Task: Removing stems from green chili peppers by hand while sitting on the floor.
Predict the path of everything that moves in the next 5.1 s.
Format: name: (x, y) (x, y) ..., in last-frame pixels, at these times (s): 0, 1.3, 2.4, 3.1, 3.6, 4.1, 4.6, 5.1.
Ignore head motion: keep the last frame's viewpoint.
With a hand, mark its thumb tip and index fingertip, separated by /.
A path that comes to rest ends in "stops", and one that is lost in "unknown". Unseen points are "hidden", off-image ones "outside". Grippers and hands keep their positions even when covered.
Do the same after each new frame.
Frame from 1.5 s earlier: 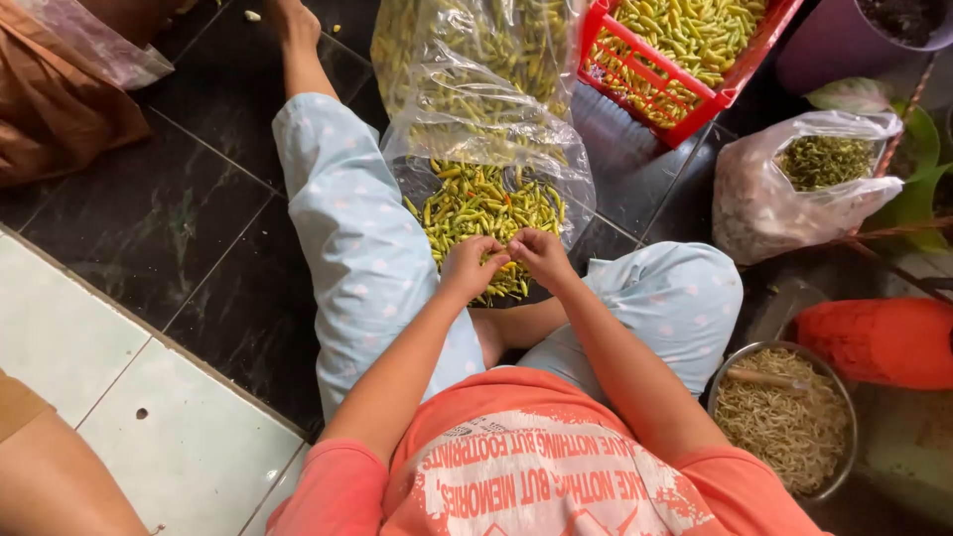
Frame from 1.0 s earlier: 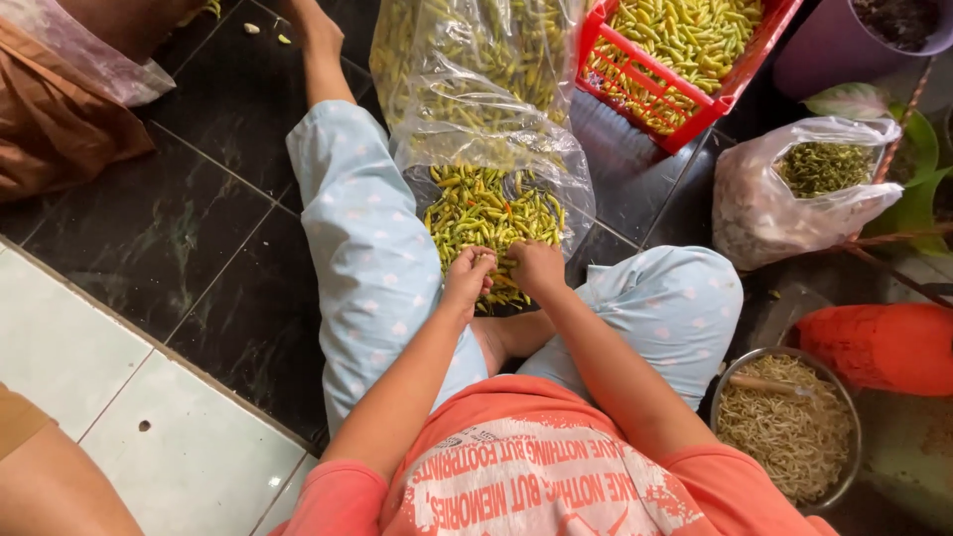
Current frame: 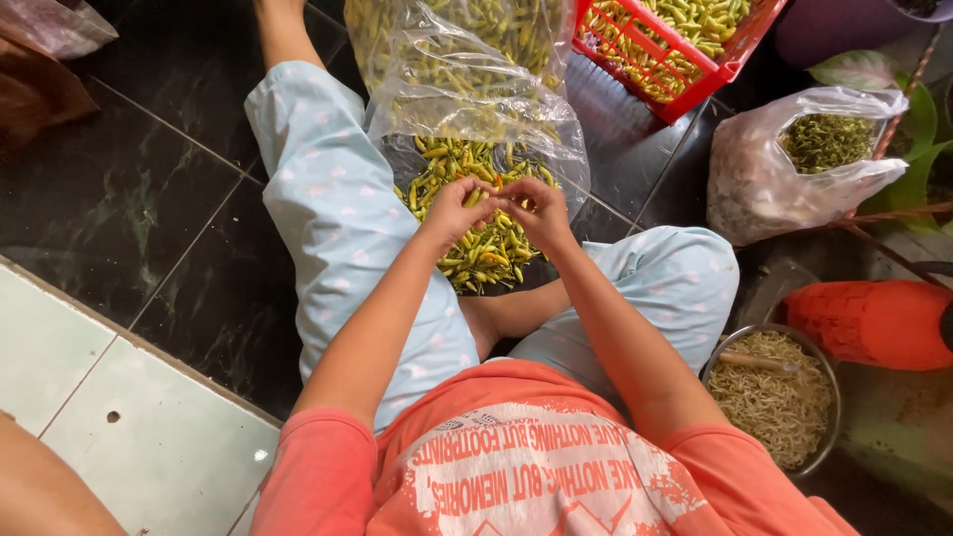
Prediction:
handful of green chili peppers: (471, 203) (472, 234) (466, 231) (461, 228) (466, 227) (397, 212) (411, 215) (382, 207)
left hand: (502, 201)/(497, 193) (488, 215)/(485, 215) (485, 225)/(484, 223) (466, 204)/(463, 210) (494, 228)/(484, 223) (405, 187)/(401, 186) (407, 186)/(404, 177) (375, 182)/(375, 172)
right hand: (494, 203)/(498, 191) (484, 223)/(490, 192) (489, 218)/(488, 222) (492, 224)/(495, 216) (493, 204)/(493, 215) (419, 251)/(410, 241) (495, 200)/(490, 186) (409, 222)/(389, 201)

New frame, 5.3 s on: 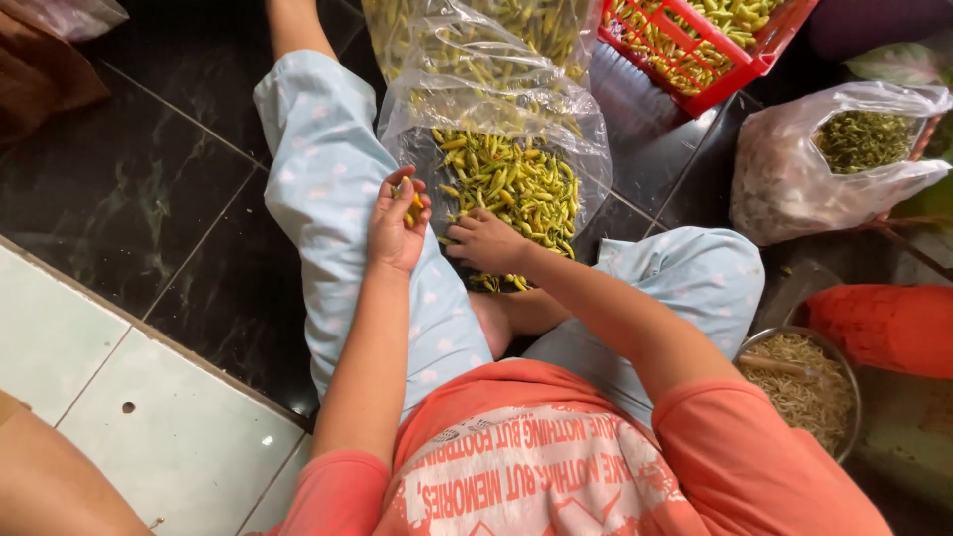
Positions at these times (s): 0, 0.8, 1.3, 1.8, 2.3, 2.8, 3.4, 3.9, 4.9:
handful of green chili peppers: (412, 207) (487, 243) (490, 237) (465, 217) (436, 193) (420, 209) (423, 212) (475, 249) (478, 238)
left hand: (407, 180)/(409, 170) (496, 222)/(488, 220) (515, 228)/(509, 226) (489, 203)/(478, 198) (437, 167)/(446, 165) (414, 179)/(417, 177) (422, 181)/(421, 179) (483, 225)/(478, 222) (475, 203)/(488, 213)
right hand: (463, 262)/(452, 248) (515, 219)/(522, 213) (527, 206)/(531, 224) (510, 212)/(518, 212) (479, 204)/(470, 186) (464, 224)/(466, 222) (480, 252)/(466, 249) (546, 209)/(551, 181) (512, 213)/(518, 207)

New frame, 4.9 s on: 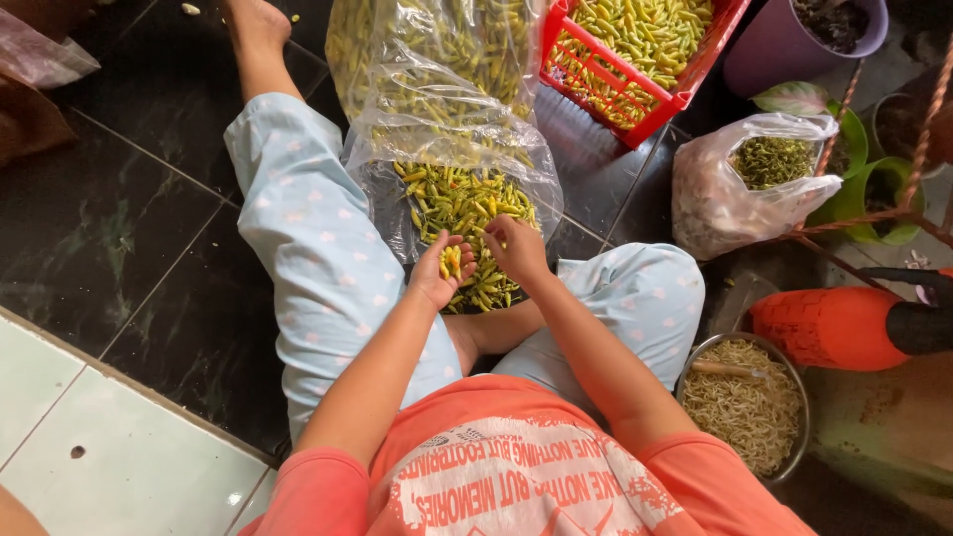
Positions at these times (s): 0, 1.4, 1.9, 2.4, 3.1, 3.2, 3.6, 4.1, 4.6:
left hand: (446, 229)/(459, 239) (453, 230)/(451, 225) (477, 246)/(470, 241) (467, 241)/(463, 238) (447, 221)/(459, 234) (461, 232)/(458, 235) (447, 231)/(449, 235) (454, 226)/(454, 227) (458, 232)/(455, 236)
right hand: (482, 236)/(487, 231) (481, 241)/(487, 228) (475, 233)/(480, 236) (497, 207)/(495, 204) (471, 232)/(472, 227) (471, 232)/(473, 228) (502, 210)/(498, 199) (470, 227)/(466, 226) (476, 233)/(471, 239)

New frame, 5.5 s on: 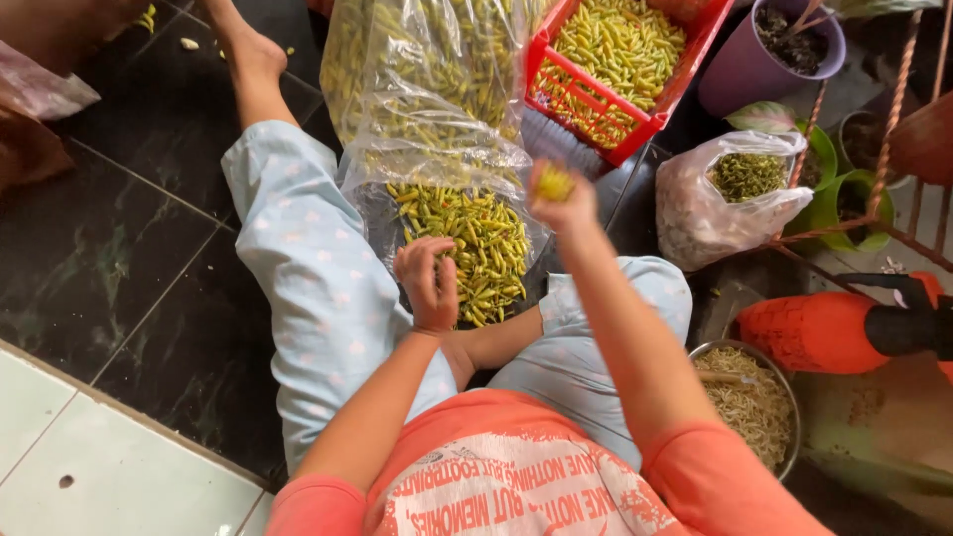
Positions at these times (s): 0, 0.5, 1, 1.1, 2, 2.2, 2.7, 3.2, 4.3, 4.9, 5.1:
handful of green chili peppers: hidden hidden hidden hidden (441, 275) (443, 279) (465, 288) (440, 283) (442, 267) stops
left hand: (447, 257)/(455, 246) (419, 248)/(424, 246) (445, 253)/(444, 251) (466, 256)/(464, 247) (441, 255)/(443, 258) (449, 266)/(441, 261) (487, 276)/(479, 277) (439, 259)/(437, 265) (447, 252)/(451, 247) (443, 245)/(443, 250) (446, 241)/(450, 244)
right hand: (563, 166)/(557, 163) (514, 165)/(512, 156) (498, 233)/(500, 227) (487, 247)/(484, 237) (475, 237)/(480, 227) (473, 234)/(473, 230) (482, 261)/(482, 266) (468, 239)/(471, 241) (469, 246)/(468, 242) (450, 253)/(458, 254) (458, 243)/(460, 258)

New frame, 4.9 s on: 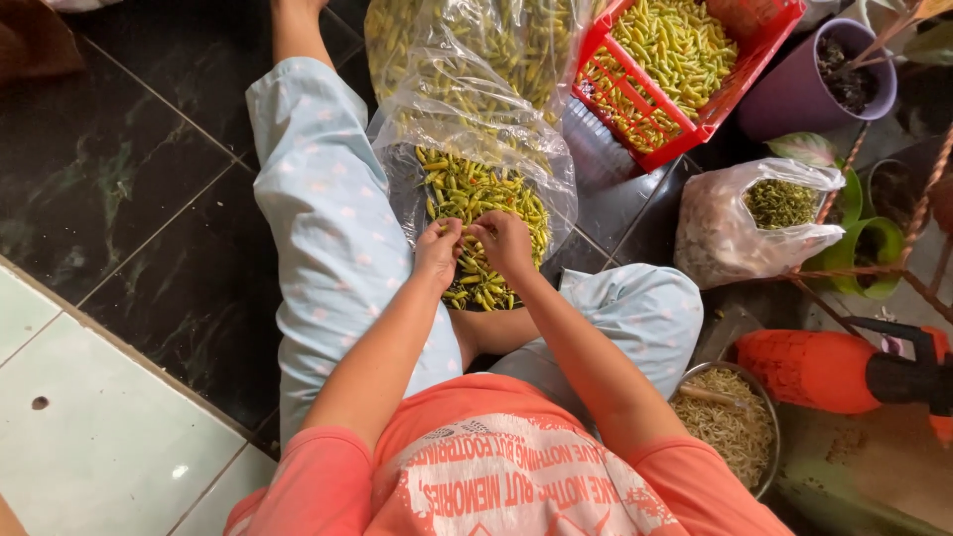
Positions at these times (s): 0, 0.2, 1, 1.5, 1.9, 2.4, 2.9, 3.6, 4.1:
left hand: (459, 217)/(457, 222) (465, 213)/(467, 217) (470, 219)/(464, 222) (446, 216)/(445, 213) (438, 216)/(436, 211) (470, 223)/(462, 220) (483, 242)/(473, 234) (488, 244)/(474, 242) (480, 231)/(474, 233)
right hand: (467, 226)/(474, 228) (477, 217)/(477, 233) (471, 223)/(477, 219) (455, 271)/(453, 261) (471, 253)/(469, 242) (513, 213)/(513, 213) (478, 234)/(479, 232) (493, 239)/(503, 221) (479, 232)/(480, 224)

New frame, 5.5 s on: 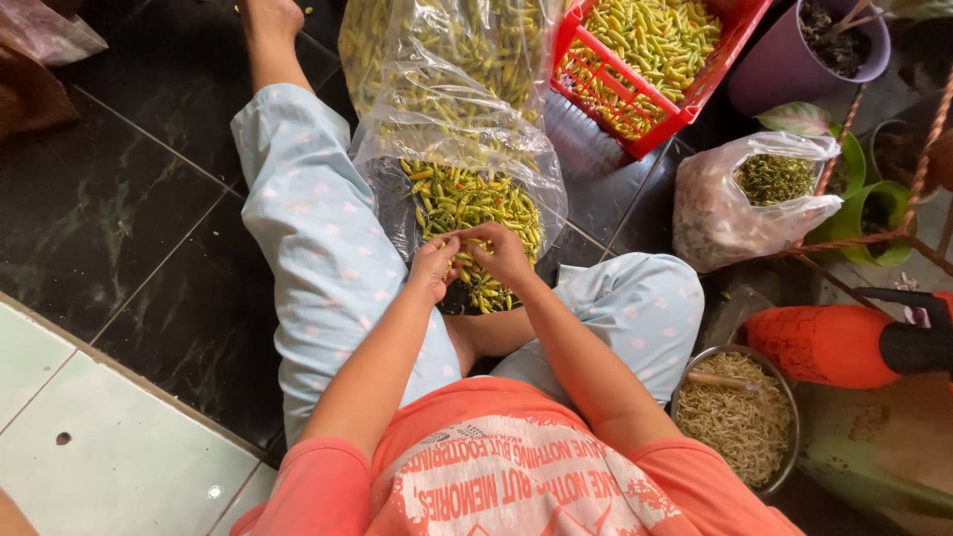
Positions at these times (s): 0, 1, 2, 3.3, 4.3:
handful of green chili peppers: (450, 258) (446, 243) (433, 246) (445, 255) (451, 249)
left hand: (461, 234)/(460, 237) (454, 231)/(465, 220) (426, 222)/(437, 224) (445, 228)/(443, 232) (446, 218)/(458, 227)
right hand: (469, 243)/(459, 228) (493, 227)/(489, 211) (456, 214)/(453, 209) (464, 245)/(470, 242) (514, 209)/(516, 206)

